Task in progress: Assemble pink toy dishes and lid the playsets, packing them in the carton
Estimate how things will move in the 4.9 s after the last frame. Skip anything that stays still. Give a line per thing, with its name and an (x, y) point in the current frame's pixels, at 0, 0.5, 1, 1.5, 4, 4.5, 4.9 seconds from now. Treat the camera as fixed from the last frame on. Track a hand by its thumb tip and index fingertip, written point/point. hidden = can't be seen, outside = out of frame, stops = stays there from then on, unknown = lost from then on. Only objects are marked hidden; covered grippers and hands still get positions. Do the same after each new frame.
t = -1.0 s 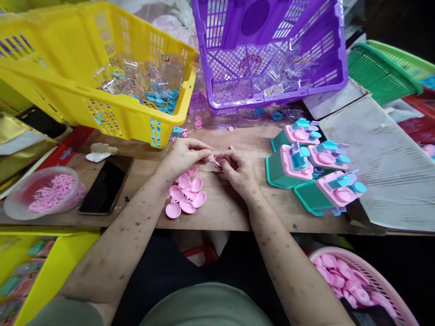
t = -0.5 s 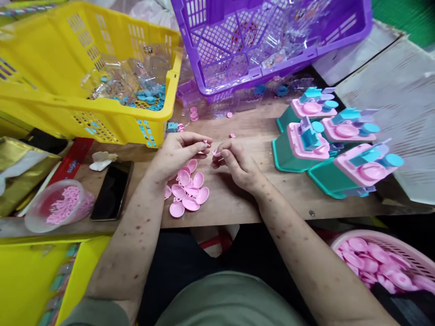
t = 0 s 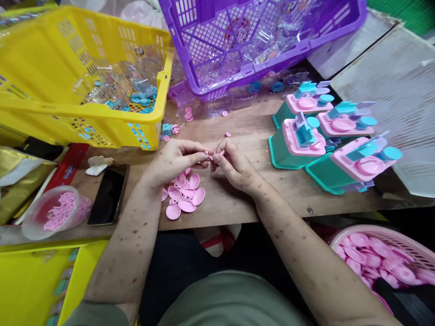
pink and teal playset: hidden hidden hidden hidden (287, 166) (214, 190) (196, 195)
left hand: (215, 157)/(211, 158) (210, 151)/(215, 142) (212, 153)/(213, 153) (166, 190)/(146, 159) (287, 198)/(269, 140) (218, 216)/(207, 172) (206, 224)/(181, 175)

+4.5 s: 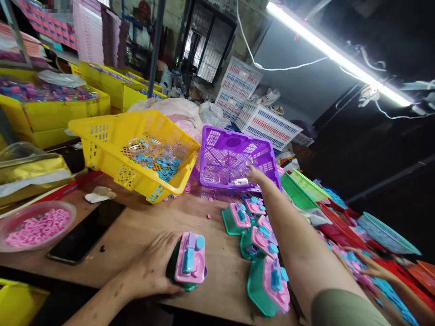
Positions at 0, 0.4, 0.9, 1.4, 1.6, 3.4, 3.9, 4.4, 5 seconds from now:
pink and teal playset: (188, 260) (180, 261) (181, 248) (182, 249) (181, 251) (185, 253) (184, 252) (144, 242) (143, 242)
pink and teal playset: (259, 244) (259, 244) (259, 244) hidden hidden hidden hidden (231, 239) (208, 255)
clear plastic lid: hidden hidden (199, 236) (191, 233) (191, 231) (176, 253) (176, 255) (148, 231) (146, 230)
left hand: (181, 290)/(190, 241) (168, 296)/(172, 236) (169, 283)/(168, 233) (169, 290)/(169, 238) (169, 293)/(170, 239) (171, 289)/(169, 241) (170, 293)/(172, 240) (123, 275)/(120, 244) (193, 284)/(194, 230)
right hand: (243, 173)/(246, 171) (226, 166)/(238, 159) (183, 226)/(191, 215) (173, 223)/(174, 216) (176, 228)/(177, 210) (161, 245)/(154, 234) (159, 247)/(156, 239) (206, 226)/(210, 214) (234, 197)/(229, 192)

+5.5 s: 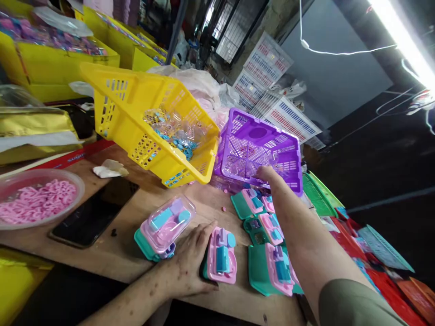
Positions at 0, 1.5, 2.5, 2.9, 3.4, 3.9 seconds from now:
clear plastic lid: hidden (260, 263) (262, 264) (222, 259) (219, 256) (220, 252)
left hand: (212, 292)/(216, 224) (215, 291)/(220, 230) (215, 290)/(220, 229) (216, 292)/(217, 228) (215, 288)/(215, 230) (215, 289)/(215, 234)

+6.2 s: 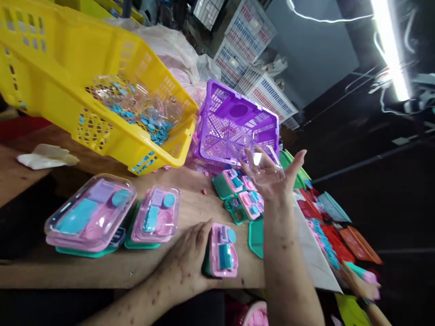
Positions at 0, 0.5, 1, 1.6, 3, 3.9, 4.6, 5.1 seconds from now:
pink and teal playset: (222, 251) (221, 254) (221, 254) (221, 251) (221, 251) (201, 234) (187, 201) (187, 201)
pink and teal playset: (228, 184) (228, 184) (228, 184) (228, 184) (228, 184) (228, 184) (213, 222) (216, 249)
clear plastic lid: (265, 166) (245, 230) (242, 238) (231, 255) (227, 255) (208, 226) (191, 194) (191, 194)
left hand: (223, 281)/(216, 223) (218, 281)/(218, 227) (219, 284)/(217, 227) (217, 280)/(215, 226) (217, 282)/(215, 229) (212, 282)/(227, 276) (212, 262)/(204, 217) (208, 267)/(211, 223)
right hand: (299, 151)/(256, 155) (271, 225)/(253, 222) (253, 226)/(240, 215) (228, 245)/(221, 223) (224, 245)/(219, 226) (218, 217)/(217, 197) (229, 219)/(219, 217) (259, 154)/(265, 162)

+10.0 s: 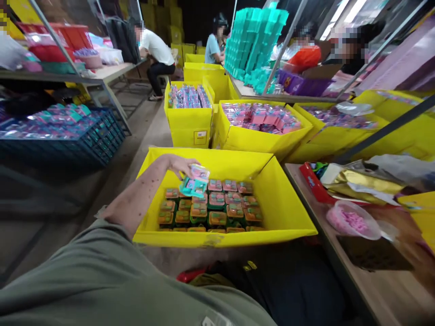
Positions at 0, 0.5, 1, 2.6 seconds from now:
left hand: (196, 178)/(201, 166) (187, 187)/(184, 184) (217, 174)/(215, 185) outside/(421, 290)

